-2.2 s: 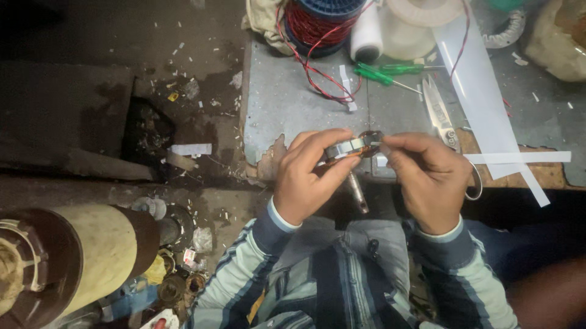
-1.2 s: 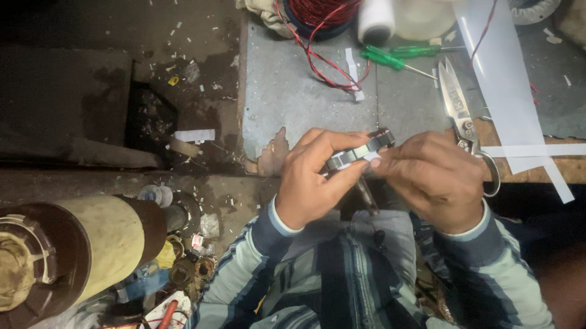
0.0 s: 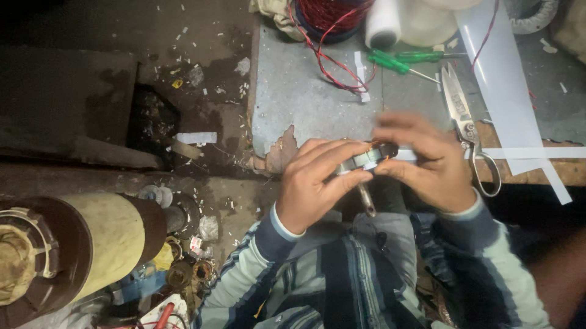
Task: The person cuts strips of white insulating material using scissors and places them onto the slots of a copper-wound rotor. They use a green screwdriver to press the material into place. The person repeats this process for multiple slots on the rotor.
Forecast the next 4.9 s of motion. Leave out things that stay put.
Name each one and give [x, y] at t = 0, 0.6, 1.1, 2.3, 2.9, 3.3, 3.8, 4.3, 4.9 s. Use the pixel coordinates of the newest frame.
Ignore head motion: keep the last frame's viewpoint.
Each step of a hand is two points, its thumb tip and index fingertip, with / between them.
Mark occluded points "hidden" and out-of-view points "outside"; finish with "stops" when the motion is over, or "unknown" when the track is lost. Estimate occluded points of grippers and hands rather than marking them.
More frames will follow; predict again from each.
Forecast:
copper-wound rotor with shaft: [368, 159] [350, 168] [350, 171] [350, 87] stops
large metal scissors: [467, 128] [467, 128] [467, 128] [465, 122] [469, 129] [507, 187] [384, 194] [383, 190] [394, 189]
long narrow white insulation strip: [499, 154] [499, 154] [499, 154] [487, 146] [496, 144] [496, 143] [502, 135] [464, 114] [483, 116]
left hand: [368, 177]/[361, 147] [366, 201]/[360, 167] [360, 191]/[356, 153] [387, 156]/[393, 147] [391, 172]/[397, 148] [385, 148]/[389, 136] [372, 143]/[377, 131] stops
right hand: [379, 170]/[379, 133] [370, 195]/[372, 163] [369, 194]/[369, 155] [460, 168]/[484, 152] [458, 175]/[480, 158] [456, 218]/[491, 205] [380, 244]/[379, 232] [369, 242]/[380, 233] [379, 237]/[385, 231]

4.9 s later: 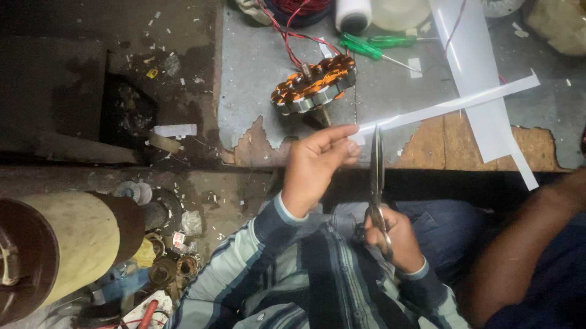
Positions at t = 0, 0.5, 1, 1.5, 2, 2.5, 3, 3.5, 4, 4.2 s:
copper-wound rotor with shaft: [313, 86] [313, 86] [313, 86] [313, 86] [313, 86] [336, 91] [299, 125] [303, 123] stops
large metal scissors: [376, 187] [371, 193] [379, 191] [435, 130] [439, 112] [424, 109] [403, 106] stops
green-handled screwdriver: [373, 52] [373, 52] [373, 52] [373, 52] [373, 52] [362, 59] [404, 22] [395, 97] [375, 122] [395, 123]
small white insulation piece: [356, 139] [368, 142] [364, 143] [347, 144] [329, 144] stops
left hand: [349, 145]/[354, 130] [363, 148]/[366, 136] [356, 146]/[358, 133] [337, 157]/[355, 132] [307, 147]/[318, 129] [324, 104]/[331, 65] [298, 138]/[282, 103] [314, 137]/[304, 106] stops
right hand: [362, 236]/[368, 230] [360, 246]/[363, 232] [363, 229]/[372, 225] [438, 158]/[449, 140] [443, 147]/[445, 128] [382, 53]/[380, 54] [403, 39]/[418, 16] [378, 115]/[397, 79] [346, 131]/[364, 103] [388, 127]/[408, 99]

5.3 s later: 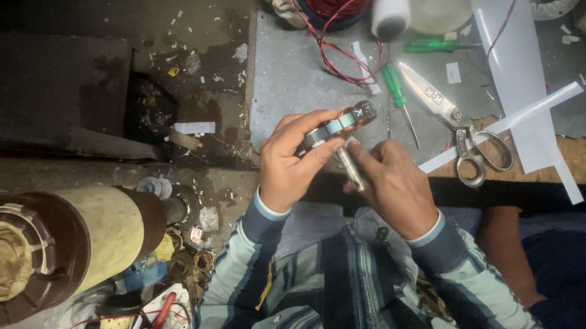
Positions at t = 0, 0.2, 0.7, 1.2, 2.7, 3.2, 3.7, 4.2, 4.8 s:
copper-wound rotor with shaft: [337, 126] [337, 126] [365, 142] [362, 140] [358, 157] [362, 170] [361, 174] [362, 131] [344, 91]
small white insulation piece: [352, 142] [371, 145] [435, 158] [389, 137] [373, 162] hidden hidden hidden hidden
left hand: [338, 142]/[330, 113] [341, 139]/[333, 109] [365, 157]/[359, 126] [368, 156]/[362, 124] [369, 170]/[363, 140] [367, 188]/[363, 161] [370, 198]/[365, 168] [363, 147]/[358, 114] [386, 204]/[382, 176]
right hand: [360, 179]/[357, 152] [365, 181]/[366, 170] [447, 161]/[447, 153] [402, 142]/[403, 137] [389, 165]/[383, 145] [374, 185]/[376, 154] [375, 194]/[376, 160] [424, 155]/[447, 132] [465, 163]/[471, 149]

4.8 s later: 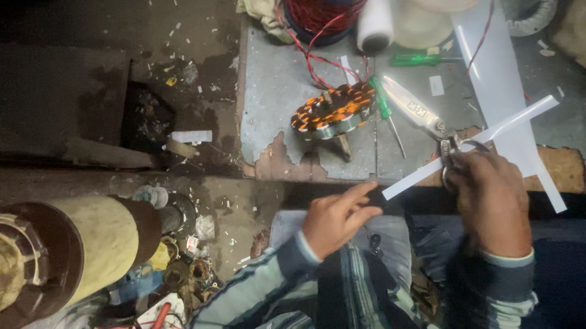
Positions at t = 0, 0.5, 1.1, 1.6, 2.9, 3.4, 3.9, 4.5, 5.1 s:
copper-wound rotor with shaft: [333, 111] [333, 111] [333, 111] [333, 111] [366, 99] [353, 131] [351, 140] [358, 140] [358, 139]
large metal scissors: [440, 130] [441, 138] [385, 215] [377, 206] [449, 108] [458, 121] stops
green-handled screwdriver: [385, 111] [385, 111] [385, 111] [385, 111] [385, 111] [457, 94] [444, 115] [468, 138] [531, 85]
long narrow white insulation strip: [472, 143] [472, 143] [492, 134] [466, 139] [470, 144] stops
left hand: [377, 214]/[372, 186] [377, 186]/[384, 175] [373, 165]/[376, 154] [371, 160]/[374, 150] [363, 144]/[361, 112] [351, 142]/[341, 114] [357, 153]/[356, 117] [361, 153]/[358, 126] [363, 153]/[359, 124]
right hand: [453, 173]/[459, 159] [440, 189]/[462, 174] [375, 263]/[380, 252] [365, 254]/[373, 248] [440, 118]/[443, 115] [437, 98]/[450, 84] [416, 136]/[438, 99] [455, 145]/[476, 111] [512, 91]/[525, 76]

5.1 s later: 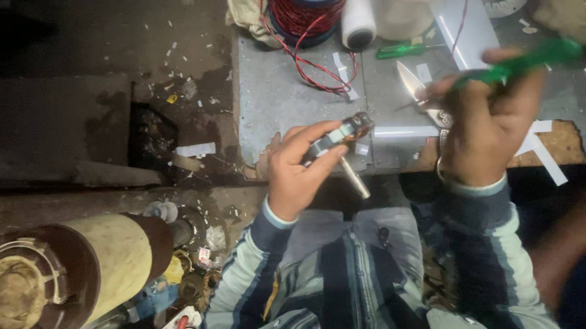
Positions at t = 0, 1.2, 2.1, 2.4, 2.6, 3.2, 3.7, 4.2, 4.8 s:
copper-wound rotor with shaft: [338, 138] [340, 144] [340, 146] [340, 146] [340, 145] [348, 159] [343, 176] [346, 171] [324, 107]
large metal scissors: [440, 116] [440, 116] [440, 116] [440, 116] [440, 116] [440, 116] [440, 116] [440, 116] [442, 128]
green-handled screwdriver: [490, 73] [369, 101] stops
small white insulation piece: [362, 149] [356, 142] [355, 143] [349, 148] [342, 147] [342, 168] hidden hidden hidden
left hand: [343, 151]/[335, 123] [340, 157]/[334, 128] [344, 158]/[335, 130] [343, 157]/[335, 130] [342, 155]/[334, 131] [343, 180]/[333, 146] [342, 198]/[335, 170] [346, 191]/[334, 159] [326, 136]/[318, 110]
right hand: [473, 80]/[484, 64] [374, 146]/[370, 134] [378, 144]/[373, 136] [366, 147]/[362, 144] [353, 155]/[351, 150] [362, 166]/[362, 130] [358, 197]/[349, 164] [350, 183]/[346, 146] [445, 186]/[446, 173]

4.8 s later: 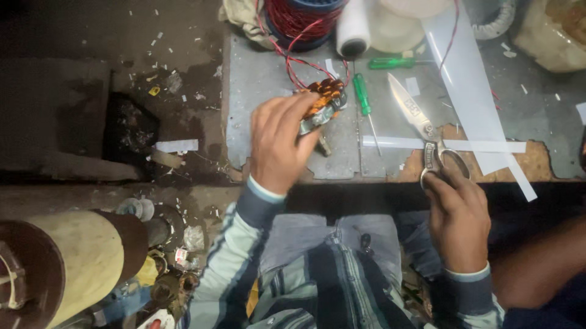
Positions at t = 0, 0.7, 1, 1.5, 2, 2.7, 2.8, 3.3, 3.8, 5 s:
copper-wound rotor with shaft: [320, 106] [305, 102] [305, 102] [305, 102] [305, 102] [305, 102] [305, 102] [324, 106] [296, 140] [315, 145]
large metal scissors: [429, 133] [442, 147] [438, 220] [363, 198] [362, 198] [424, 123] [426, 118] [400, 110] stops
green-handled screwdriver: [365, 108] [365, 108] [365, 108] [365, 108] [365, 108] [365, 108] [365, 108] [376, 98] [442, 136] [394, 113]
long narrow white insulation strip: [449, 145] [460, 172] [456, 145] [422, 134] [435, 124] [464, 172] stops
left hand: [323, 134]/[318, 107] [381, 194]/[384, 186] [354, 155]/[356, 136] [347, 156]/[350, 143] [348, 152]/[351, 141] [337, 149]/[344, 132] [324, 149]/[329, 133] [338, 117]/[340, 89] [308, 148]/[299, 122] [331, 157]/[323, 118]
right hand: [431, 188]/[433, 176] [439, 190]/[456, 176] [395, 249]/[411, 239] [352, 246]/[360, 236] [349, 240]/[359, 240] [428, 150]/[441, 142] [438, 141]/[440, 135] [374, 108]/[385, 102] [414, 144]/[421, 125] [377, 132]/[390, 99]

